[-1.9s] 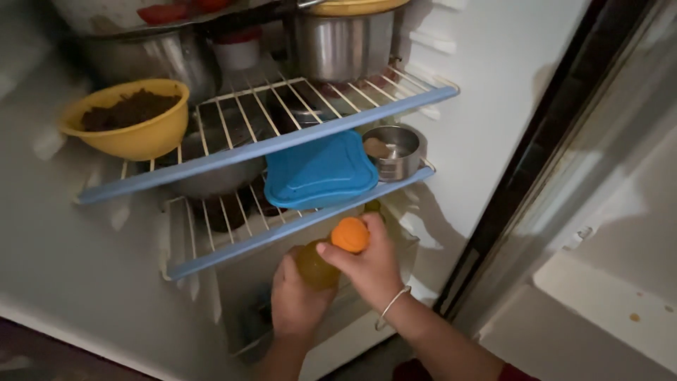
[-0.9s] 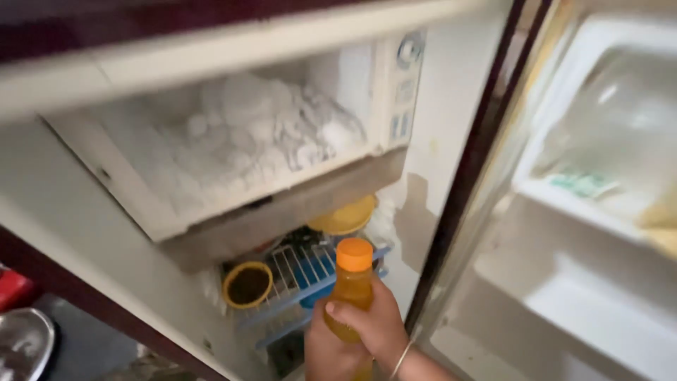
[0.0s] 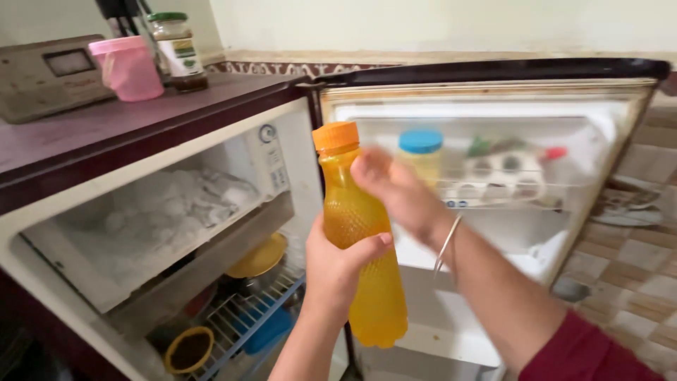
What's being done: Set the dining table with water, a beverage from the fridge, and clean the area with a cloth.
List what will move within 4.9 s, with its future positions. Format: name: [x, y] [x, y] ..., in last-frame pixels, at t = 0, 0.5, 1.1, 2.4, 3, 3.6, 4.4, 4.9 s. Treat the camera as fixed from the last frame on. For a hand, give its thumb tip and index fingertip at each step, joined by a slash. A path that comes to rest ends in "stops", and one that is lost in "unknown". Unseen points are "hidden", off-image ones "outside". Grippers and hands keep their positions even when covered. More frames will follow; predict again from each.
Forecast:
yellow bottle with orange cap: [362, 238] [518, 232] [618, 244] outside hidden hidden hidden hidden
maroon fridge door: [471, 233] [464, 237] [524, 264] outside outside hidden hidden hidden
left hand: [384, 238]/[364, 209] [553, 228]/[513, 198] [674, 250]/[596, 210] outside unknown
right hand: [359, 166]/[345, 159] [563, 96]/[582, 64] [630, 119]/[633, 96] outside unknown

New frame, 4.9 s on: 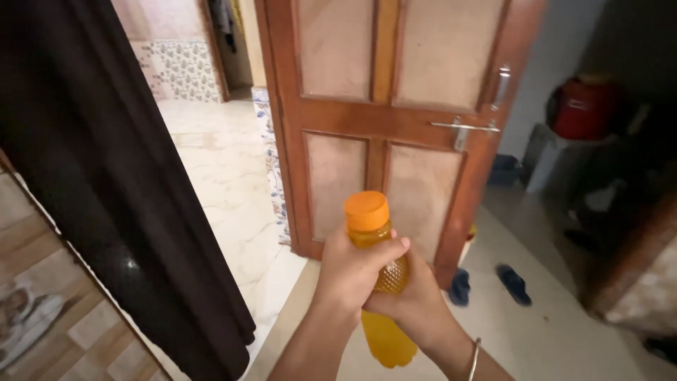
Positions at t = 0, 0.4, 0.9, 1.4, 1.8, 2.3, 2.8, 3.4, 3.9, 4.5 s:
yellow bottle with orange cap: [383, 280] [351, 190] [285, 139] [207, 114] [151, 98] [104, 101] [64, 90] [33, 82] [12, 76] outside
left hand: [403, 241]/[392, 230] [363, 173]/[357, 164] [295, 127]/[291, 122] [209, 99]/[199, 99] [161, 107]/[147, 102] [114, 111]/[104, 106] [79, 96]/[59, 92] [40, 86]/[35, 82] [21, 80]/[9, 76] outside
right hand: [361, 300]/[372, 241] [339, 209]/[349, 180] [280, 154]/[287, 137] [203, 125]/[198, 114] [146, 93]/[148, 93] [97, 94]/[94, 91] [51, 81]/[54, 80] [27, 80]/[28, 78] [4, 70]/[5, 69] outside

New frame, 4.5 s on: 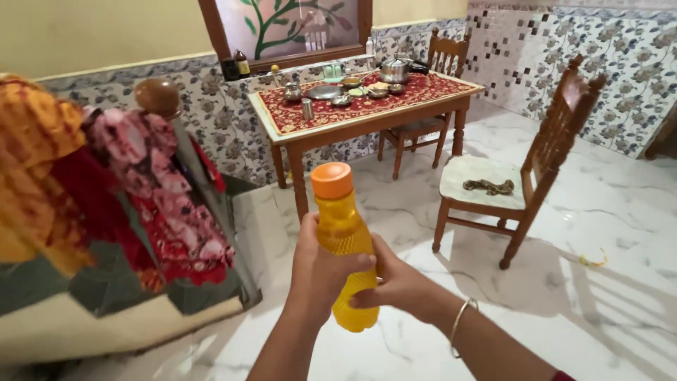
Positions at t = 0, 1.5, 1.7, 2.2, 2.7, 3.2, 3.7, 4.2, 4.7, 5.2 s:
yellow bottle with orange cap: [347, 249] [308, 82] [304, 82] [293, 86] [285, 87] stops
small steel tumbler: [308, 109] [308, 109] [308, 109] [308, 109] [308, 109] [308, 109] [308, 109] [306, 109] [292, 101] [295, 101]
left hand: [368, 260]/[340, 221] [280, 97]/[279, 99] [279, 104]/[276, 103] [278, 109]/[278, 108] [280, 108]/[284, 102] [281, 102]/[282, 96] [287, 116]/[281, 108] [286, 118]/[287, 109] [285, 112]/[284, 111] [285, 110]/[285, 109]
right hand: [357, 302]/[346, 235] [302, 94]/[309, 83] [299, 92]/[306, 83] [287, 94]/[299, 87] [280, 97]/[293, 88] [281, 97]/[295, 89] [287, 94]/[295, 81] [299, 114]/[307, 105] [290, 104]/[297, 94] [293, 100]/[302, 91]

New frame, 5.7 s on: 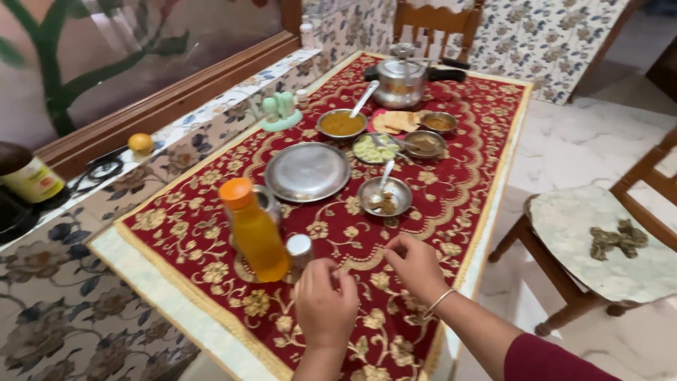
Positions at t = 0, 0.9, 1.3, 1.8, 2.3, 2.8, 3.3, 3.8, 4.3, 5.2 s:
olive patterned cloth: [617, 239] [617, 239] [617, 239] [617, 239] [615, 238] [601, 220] [530, 212] [651, 236] [577, 283] outside
left hand: [338, 272]/[334, 273] outside/[660, 245] [632, 258]/[608, 245] [622, 220]/[604, 220] [589, 218]/[579, 223] [577, 213]/[569, 218] [554, 209]/[550, 213] [577, 215]/[572, 219] [587, 219]/[580, 222] outside
right hand: [386, 252]/[389, 252] outside outside [651, 262]/[662, 263] [610, 252]/[626, 245] [602, 242]/[598, 234] [535, 241]/[530, 238] [659, 254]/[656, 257] [586, 310]/[578, 311] outside

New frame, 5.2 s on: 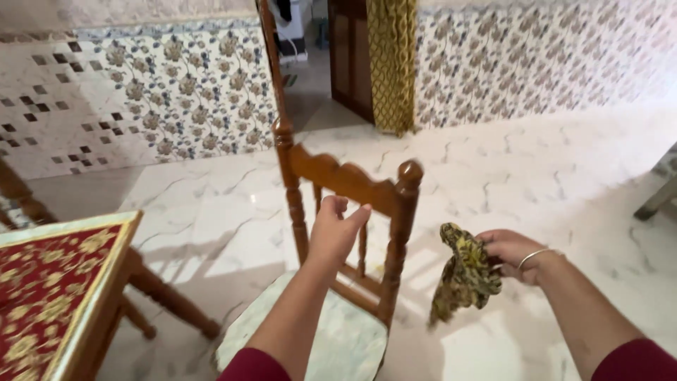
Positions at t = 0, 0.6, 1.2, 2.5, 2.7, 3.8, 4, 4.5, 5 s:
olive patterned cloth: [465, 272] [394, 162] [296, 158] [222, 193] [203, 211] [127, 206] [119, 217] [93, 245] [95, 239]
wooden chair with pale marbled seat: [333, 286] [327, 270] [319, 273] [296, 305] [271, 319] [189, 321] [184, 332] [154, 344] [151, 332]
left hand: [366, 209]/[345, 203] [413, 168]/[401, 165] [421, 176]/[411, 172] [282, 263]/[272, 286] [243, 308]/[222, 338] [165, 273]/[142, 298] [124, 313]/[91, 350] outside outside
right hand: [478, 256]/[463, 251] [401, 160]/[394, 159] [289, 137]/[296, 147] [222, 183]/[207, 155] [196, 200]/[183, 166] [108, 200]/[90, 173] [104, 207]/[91, 182] [72, 235]/[52, 212] [73, 230]/[54, 208]

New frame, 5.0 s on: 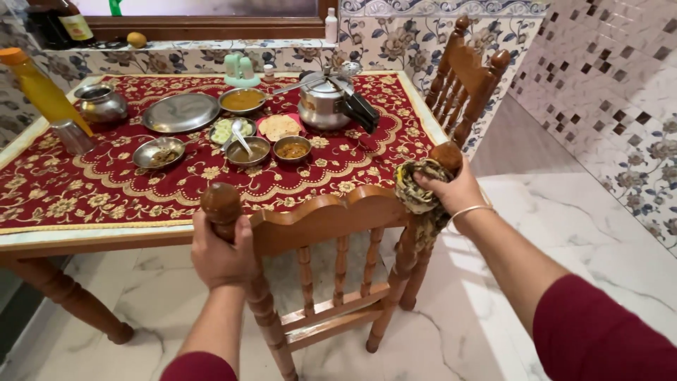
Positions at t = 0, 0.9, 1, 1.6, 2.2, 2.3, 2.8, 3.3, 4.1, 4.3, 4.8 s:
olive patterned cloth: [422, 194] [381, 205] [378, 205] [361, 216] outside outside hidden hidden hidden hidden hidden
wooden chair with pale marbled seat: [326, 284] [283, 277] [279, 278] [290, 308] hidden hidden hidden hidden hidden hidden hidden
left hand: [245, 215]/[214, 213] [194, 199]/[167, 198] [192, 197]/[163, 201] [209, 344]/[189, 364] unknown
right hand: [415, 177]/[438, 152] [373, 191]/[413, 168] [370, 190]/[411, 171] [356, 213]/[405, 212] outside outside unknown

